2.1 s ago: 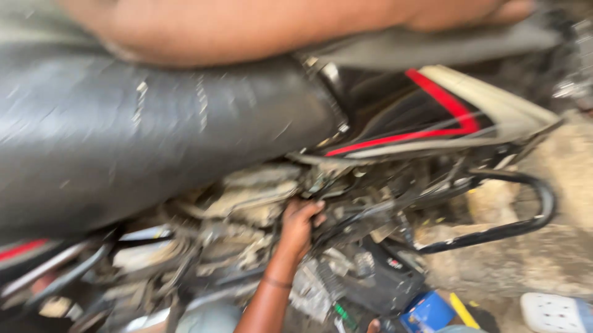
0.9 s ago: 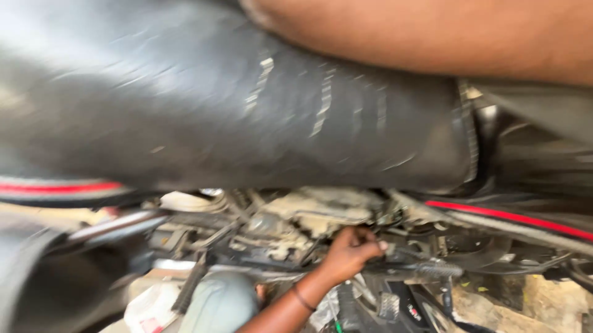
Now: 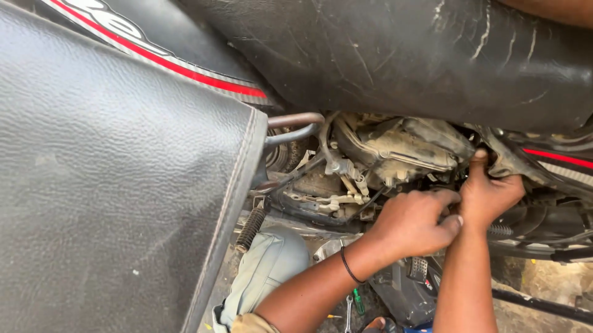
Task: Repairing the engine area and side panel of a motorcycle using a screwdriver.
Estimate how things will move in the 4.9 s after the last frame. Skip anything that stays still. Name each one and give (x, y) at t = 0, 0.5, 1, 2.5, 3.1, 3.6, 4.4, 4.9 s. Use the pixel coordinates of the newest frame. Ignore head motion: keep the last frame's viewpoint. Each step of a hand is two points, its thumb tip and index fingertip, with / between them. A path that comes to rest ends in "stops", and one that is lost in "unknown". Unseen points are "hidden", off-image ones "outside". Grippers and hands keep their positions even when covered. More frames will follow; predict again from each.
left hand: (455, 222)/(455, 198) (467, 224)/(471, 196) (492, 193)/(474, 159) (511, 180)/(479, 129) (512, 178)/(480, 132) (505, 196)/(474, 125) (498, 194)/(468, 131) (496, 181)/(470, 133)
right hand: (481, 148)/(487, 153) (490, 154)/(511, 160) (475, 154)/(478, 160) (491, 158)/(486, 158) (486, 151)/(486, 165) (488, 141)/(485, 140) (477, 153)/(473, 154) (475, 152)/(473, 150)

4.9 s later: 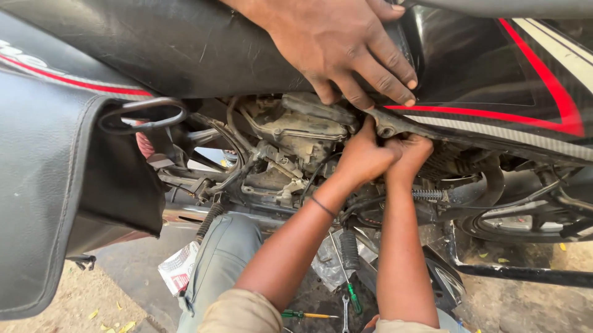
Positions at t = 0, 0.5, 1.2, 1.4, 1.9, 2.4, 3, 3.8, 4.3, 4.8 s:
left hand: (398, 150)/(376, 113) (401, 144)/(378, 112) (404, 142)/(381, 112) (405, 144)/(387, 114) (406, 146)/(387, 115) (399, 146)/(387, 113) (395, 145)/(385, 118) (393, 152)/(370, 118) (395, 148)/(372, 120) (395, 152)/(388, 119)
right hand: (396, 130)/(395, 129) (396, 129)/(394, 128) (397, 133)/(395, 130) (395, 129)/(394, 127) (396, 130)/(393, 128) (394, 137)/(391, 136) (392, 141)/(389, 137) (396, 143)/(396, 143) (396, 139)/(394, 138) (388, 151)/(389, 143)

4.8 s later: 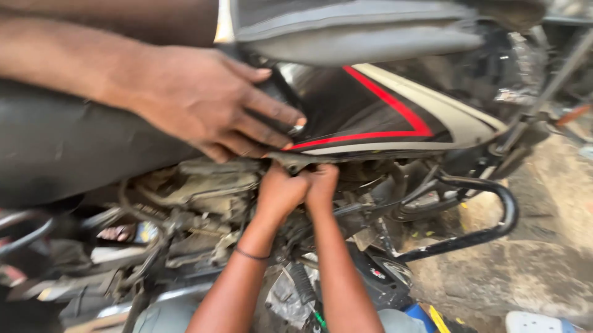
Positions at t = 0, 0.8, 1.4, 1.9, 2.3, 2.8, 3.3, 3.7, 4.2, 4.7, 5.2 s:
left hand: (305, 171)/(290, 142) (310, 168)/(290, 139) (313, 171)/(305, 147) (311, 168)/(298, 138) (310, 167)/(305, 143) (312, 165)/(298, 139) (276, 245)/(258, 200) (277, 260)/(275, 236) (277, 266)/(275, 247) (279, 268)/(277, 253) (283, 271)/(279, 256)
right hand: (304, 168)/(302, 161) (306, 161)/(305, 163) (306, 162)/(310, 163) (306, 158)/(304, 155) (306, 162)/(307, 164) (313, 157)/(311, 151) (288, 149)/(301, 144) (294, 146)/(310, 142) (296, 146)/(314, 143) (292, 149)/(301, 144) (289, 148)/(297, 141)

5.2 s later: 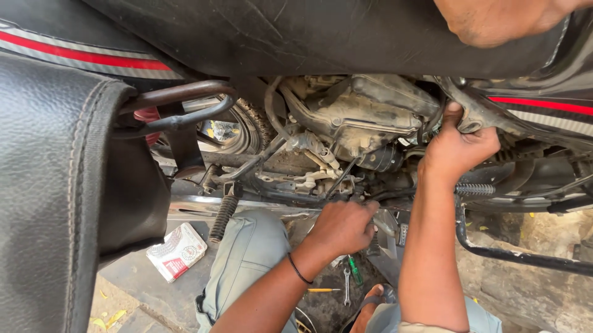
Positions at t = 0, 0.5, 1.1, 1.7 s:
left hand: (370, 230)/(368, 213) (370, 231)/(371, 212) (366, 227)/(371, 212) (426, 205)/(427, 143)
right hand: (450, 97)/(464, 92) (454, 96)/(471, 93) (470, 95)/(483, 100) (477, 119)/(491, 107)

